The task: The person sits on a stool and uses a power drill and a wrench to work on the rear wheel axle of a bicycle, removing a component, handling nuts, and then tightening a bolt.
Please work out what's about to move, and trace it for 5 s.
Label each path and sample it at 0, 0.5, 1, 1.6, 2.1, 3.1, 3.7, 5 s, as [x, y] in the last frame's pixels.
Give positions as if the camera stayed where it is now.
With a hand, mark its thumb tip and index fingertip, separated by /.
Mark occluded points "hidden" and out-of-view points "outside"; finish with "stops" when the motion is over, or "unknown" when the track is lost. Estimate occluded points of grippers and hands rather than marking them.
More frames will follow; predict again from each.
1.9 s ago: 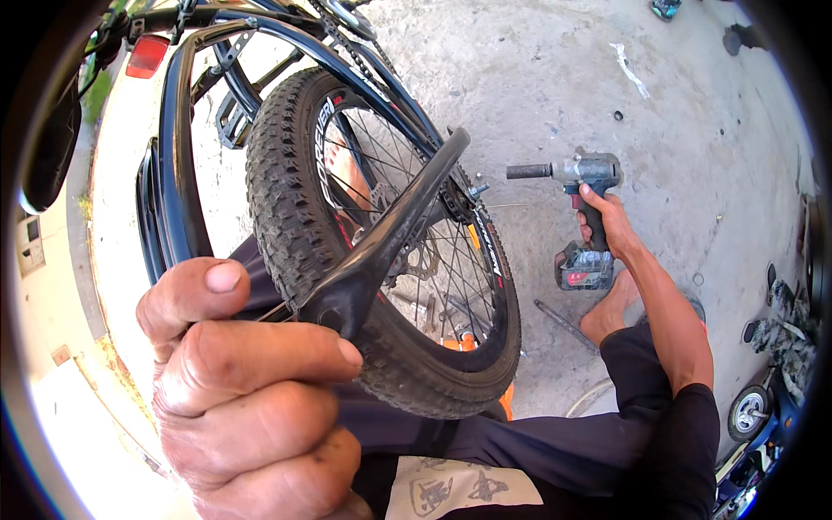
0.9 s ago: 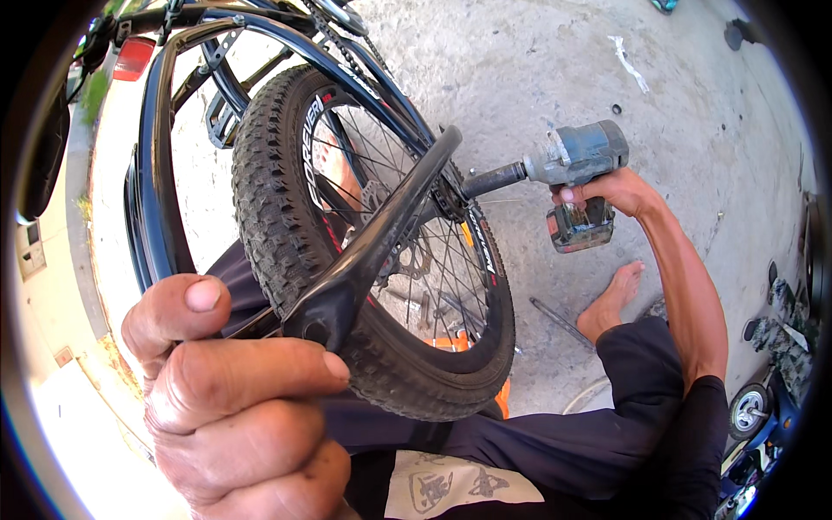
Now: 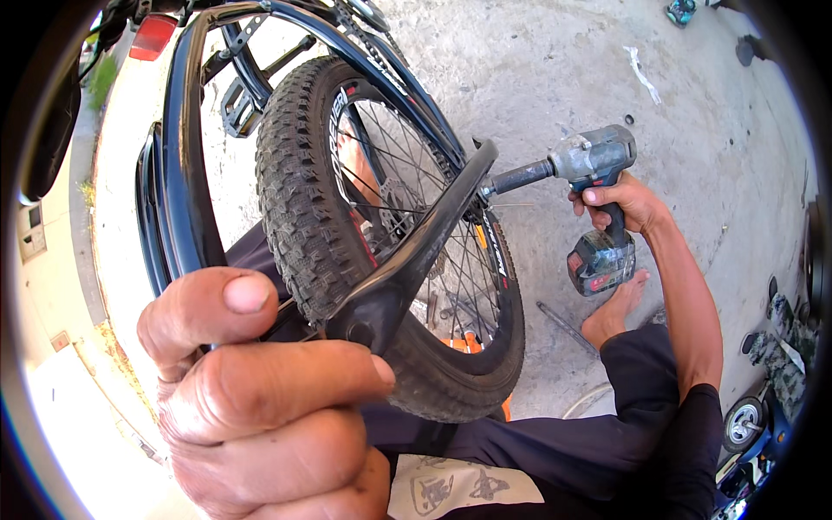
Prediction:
grey-blue cordless impact drill: [598, 182] [598, 172] [595, 173] [590, 171] [593, 173] [592, 174] [591, 174] [593, 211]
black bicycle with rear rack: [325, 156] [326, 162] [333, 167] [314, 167] [320, 166] [333, 165] [325, 171] [375, 145]
left hand: [402, 484]/[353, 458] [402, 456]/[359, 475] [431, 509]/[372, 468] [352, 435]/[312, 443] [375, 485]/[335, 430] [391, 460]/[345, 469] [368, 452]/[324, 466] [401, 442]/[348, 462]

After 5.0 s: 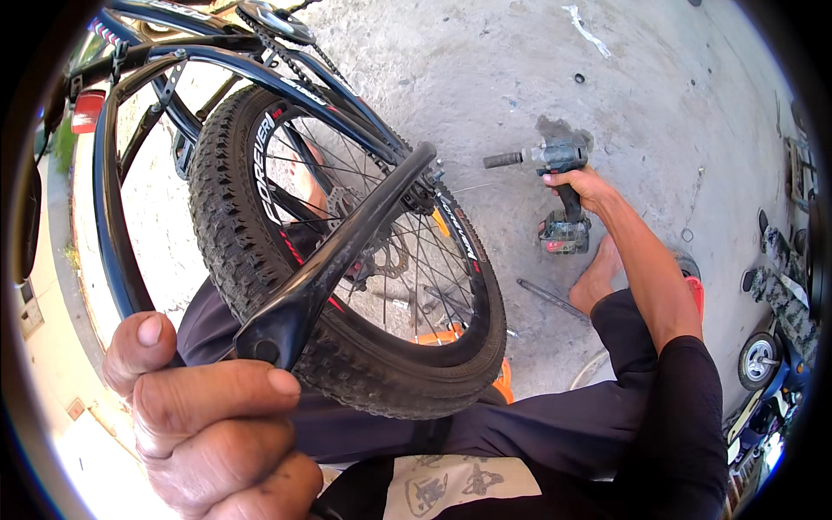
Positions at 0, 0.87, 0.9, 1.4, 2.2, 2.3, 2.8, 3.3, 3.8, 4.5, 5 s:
black bicycle with rear rack: [273, 169] [205, 112] [204, 113] [201, 138] [142, 216] [110, 216] [234, 124] [234, 127] [229, 132] [172, 128] [225, 125]
open-end steel wrench: hidden hidden hidden hidden hidden hidden hidden hidden hidden [515, 364] [491, 223]
left hand: [348, 455]/[303, 477] [358, 421]/[297, 363] [353, 420]/[297, 357] [414, 423]/[340, 343] [366, 489]/[311, 387] [362, 507]/[298, 390] [365, 491]/[298, 415] outside/[287, 414] [364, 470]/[300, 408] [169, 209]/[157, 173] [128, 247]/[138, 221]
right hand: [544, 180]/[547, 172] [438, 359]/[462, 294] [438, 359]/[461, 294] [441, 351]/[465, 288] [467, 340]/[469, 326] [438, 331]/[439, 318] [387, 250]/[392, 240] [389, 262]/[395, 256] [396, 270]/[402, 265] [518, 405]/[523, 379] [487, 254]/[494, 226]

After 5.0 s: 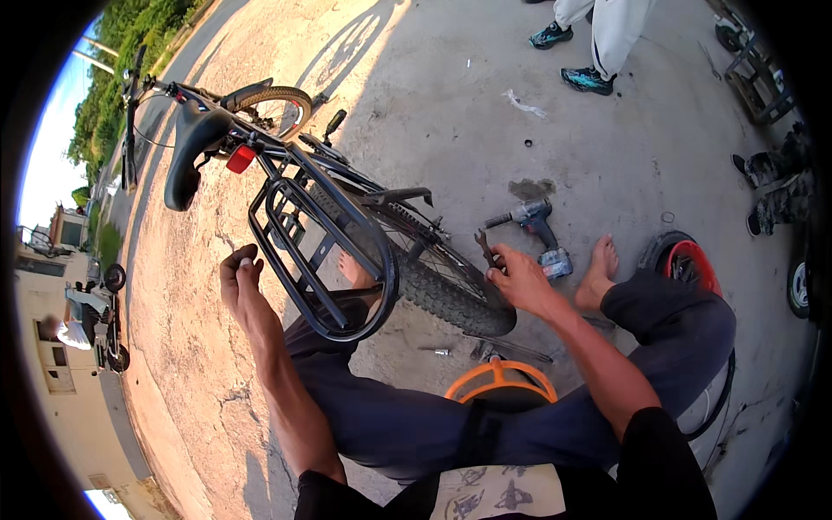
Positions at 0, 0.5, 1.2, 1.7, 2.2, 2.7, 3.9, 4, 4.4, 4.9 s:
black bicycle with rear rack: [318, 195] [332, 191] [334, 187] [352, 181] [347, 181] [337, 186] [327, 196] stops
open-end steel wrench: [489, 252] [476, 259] [454, 252] [446, 242] [445, 238] [453, 248] [436, 229] [459, 230] [486, 209] [379, 167]
left hand: [246, 259]/[254, 247] [328, 240]/[320, 221] [327, 220]/[328, 207] [327, 213]/[329, 206] [325, 215]/[329, 206] [329, 214]/[333, 200] [344, 217]/[347, 204] [343, 219]/[344, 205] [343, 217]/[344, 202] [351, 218]/[350, 203]
right hand: [492, 273]/[493, 255] [477, 267]/[472, 255] [464, 257]/[455, 251] [454, 250]/[443, 241] [453, 244]/[444, 236] [461, 260]/[462, 256] [444, 225]/[448, 223] [470, 227]/[469, 227] [488, 218]/[478, 220] [380, 179]/[390, 193]

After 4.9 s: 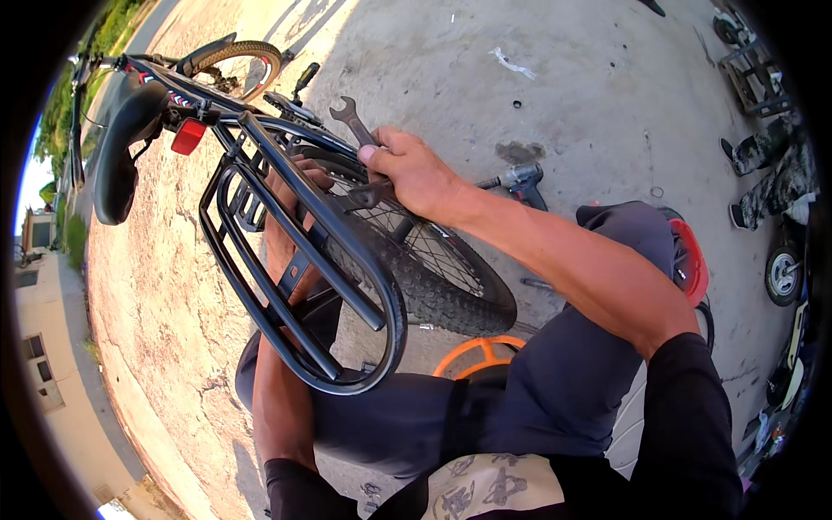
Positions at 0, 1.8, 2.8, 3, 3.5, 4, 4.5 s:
black bicycle with rear rack: [302, 169] [325, 160] [306, 165] [314, 162] [306, 165] stops
open-end steel wrench: [360, 130] [438, 219] [437, 212] [441, 211] [399, 117] [352, 135] [459, 105]
left hand: [328, 194]/[325, 176] [307, 208]/[297, 202] [332, 227]/[316, 190] [344, 212]/[330, 189] [337, 224]/[318, 191] [350, 222]/[327, 189] [338, 226]/[323, 196]
right hand: [362, 144]/[373, 160] [446, 213]/[440, 214] [443, 221]/[448, 212] [459, 237]/[455, 218] [423, 114]/[424, 135] [364, 136]/[370, 160] [472, 113]/[463, 116]

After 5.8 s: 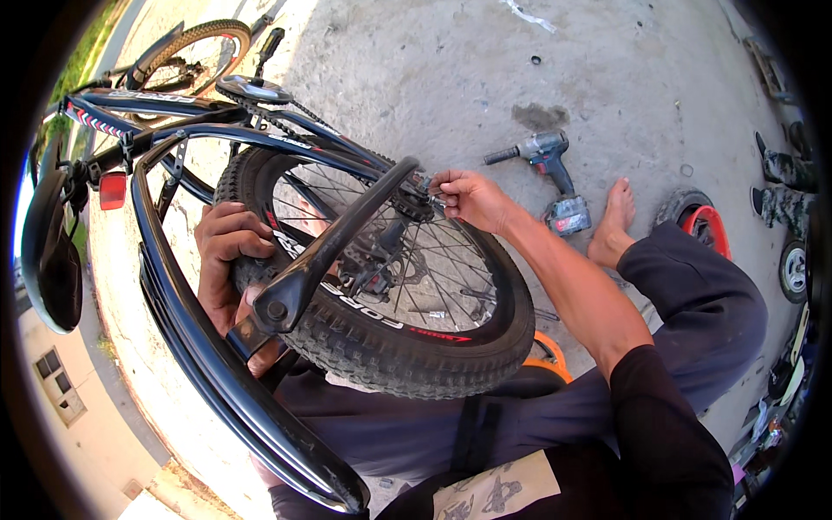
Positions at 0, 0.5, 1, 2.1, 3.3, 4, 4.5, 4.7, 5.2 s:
black bicycle with rear rack: [266, 182] [272, 176] [268, 180] [259, 190] [239, 193] [232, 191] [237, 185] [245, 177] [254, 169]
open-end steel wrench: [439, 192] [440, 198] [441, 204] [426, 180] [391, 140] [387, 146] [479, 210] [462, 206] [443, 193]
left hand: [266, 278]/[266, 247] [307, 283]/[264, 261] [269, 298]/[264, 257] [272, 281]/[267, 247] [301, 274]/[272, 242] [293, 276]/[275, 237] [265, 274]/[256, 239] [252, 277]/[244, 247] [239, 271]/[242, 242]
right hand: [441, 186]/[429, 185] [396, 169]/[385, 171] [434, 185]/[433, 201] [413, 171]/[403, 183] [375, 153]/[410, 172] [369, 163]/[396, 178] [484, 212]/[493, 219] [465, 203]/[470, 212] [444, 191]/[445, 196]

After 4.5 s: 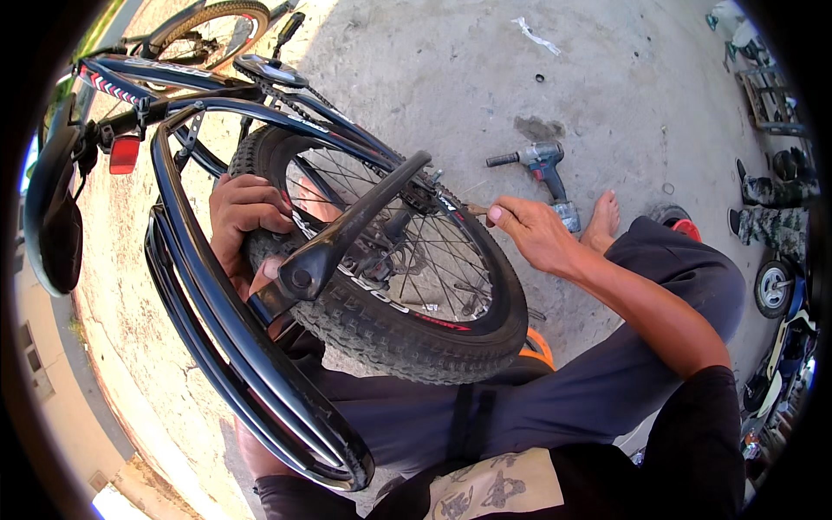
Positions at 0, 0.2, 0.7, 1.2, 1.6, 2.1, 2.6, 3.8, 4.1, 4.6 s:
black bicycle with rear rack: [270, 162] [280, 156] [289, 150] [287, 147] [290, 150] [280, 153] [272, 157] [276, 150] stops
open-end steel wrench: [481, 211] [462, 206] [444, 192] [436, 184] [450, 197] [448, 197] [435, 203] [473, 199] [461, 187] [453, 181]
left hand: [294, 256]/[282, 220] [283, 257]/[269, 228] [271, 251]/[267, 222] [280, 253]/[273, 224] [287, 252]/[276, 221] [313, 249]/[276, 223] [299, 245]/[286, 220] [276, 242]/[272, 218] [277, 242]/[273, 219] [285, 253]/[278, 223]
right hand: [487, 213]/[491, 220] [467, 203]/[468, 212] [447, 191]/[445, 195] [434, 176]/[434, 174] [454, 201]/[456, 197] [440, 192]/[438, 203] [427, 209]/[445, 203] [489, 199]/[479, 196] [475, 184]/[464, 184] [461, 176]/[451, 178]

